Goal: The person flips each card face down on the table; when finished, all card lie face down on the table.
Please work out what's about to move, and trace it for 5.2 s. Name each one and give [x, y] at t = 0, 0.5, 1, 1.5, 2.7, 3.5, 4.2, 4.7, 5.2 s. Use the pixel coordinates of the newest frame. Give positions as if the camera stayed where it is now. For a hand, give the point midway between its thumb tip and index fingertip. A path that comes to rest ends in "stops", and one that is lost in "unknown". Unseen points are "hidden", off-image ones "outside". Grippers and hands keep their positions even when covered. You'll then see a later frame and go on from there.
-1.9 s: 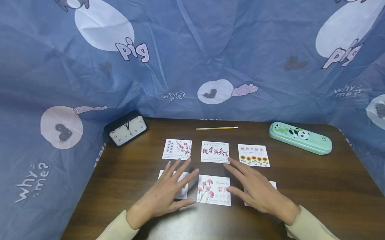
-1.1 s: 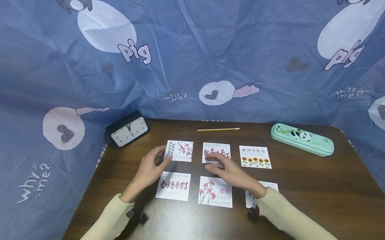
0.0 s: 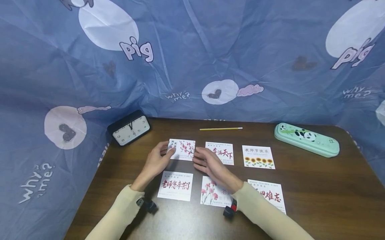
left hand: [171, 144] [175, 147] [179, 147] [179, 148] [185, 149] [176, 140] [165, 144] [168, 147] [168, 148]

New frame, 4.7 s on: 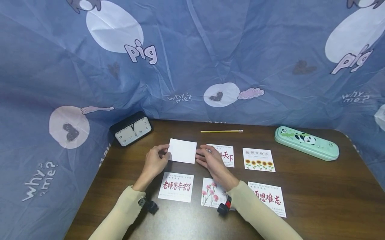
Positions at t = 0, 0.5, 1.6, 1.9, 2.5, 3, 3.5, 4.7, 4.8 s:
left hand: [169, 148] [170, 149] [183, 148] [197, 149] [207, 153] [208, 154] [209, 155] stops
right hand: [198, 147] [198, 147] [216, 145] [228, 146] [235, 153] [235, 156] [235, 157] [235, 153] [235, 153]

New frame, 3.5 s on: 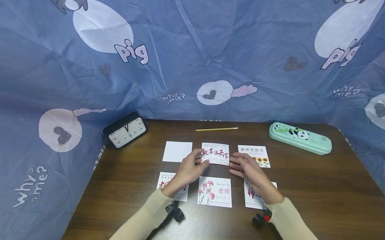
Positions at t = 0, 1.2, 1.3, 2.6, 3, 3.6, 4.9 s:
left hand: [204, 154] [206, 154] [206, 155] [214, 154] [213, 150] [205, 145] [201, 153]
right hand: [230, 154] [230, 151] [231, 150] [219, 151] [215, 150] [219, 150] [228, 149]

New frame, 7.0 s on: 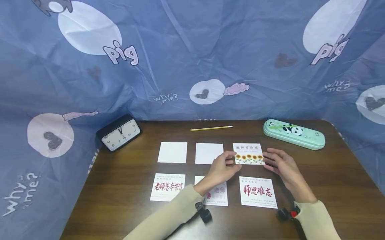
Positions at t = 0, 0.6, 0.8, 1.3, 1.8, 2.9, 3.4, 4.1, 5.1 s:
left hand: [235, 157] [237, 155] [238, 156] [239, 156] [240, 156] [243, 152] [241, 147] [232, 145] [233, 155]
right hand: [262, 149] [263, 153] [263, 152] [261, 153] [263, 152] [249, 150] [242, 149] [252, 147] [258, 149]

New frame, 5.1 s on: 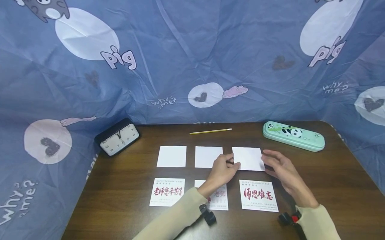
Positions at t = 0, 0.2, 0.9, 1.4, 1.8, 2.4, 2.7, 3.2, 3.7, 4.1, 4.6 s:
left hand: [232, 157] [233, 158] [235, 157] [233, 158] [213, 160] [180, 172] [173, 177] [161, 181] [160, 182] [160, 183] [168, 186]
right hand: [257, 151] [258, 151] [258, 149] [255, 151] [231, 162] [198, 178] [189, 183] [182, 187] [180, 185] [183, 180] [182, 176]

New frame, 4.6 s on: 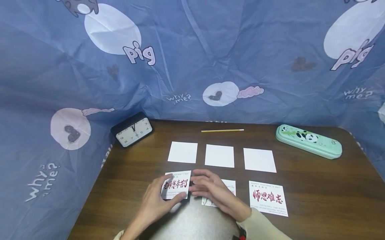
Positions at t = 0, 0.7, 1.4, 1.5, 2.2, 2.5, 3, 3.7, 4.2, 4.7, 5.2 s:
white card with red 老师您辛苦了 calligraphy: [176, 185] [179, 185] [185, 182] [185, 181] [179, 180] [179, 180] [177, 185] stops
left hand: [178, 181] [183, 184] [183, 182] [181, 180] [168, 177] [166, 178] [162, 181] [165, 181] [167, 179] [192, 181] [205, 184]
right hand: [192, 173] [185, 177] [185, 175] [186, 174] [193, 174] [194, 174] [195, 175] [194, 175] [201, 173] [220, 172] [234, 176]

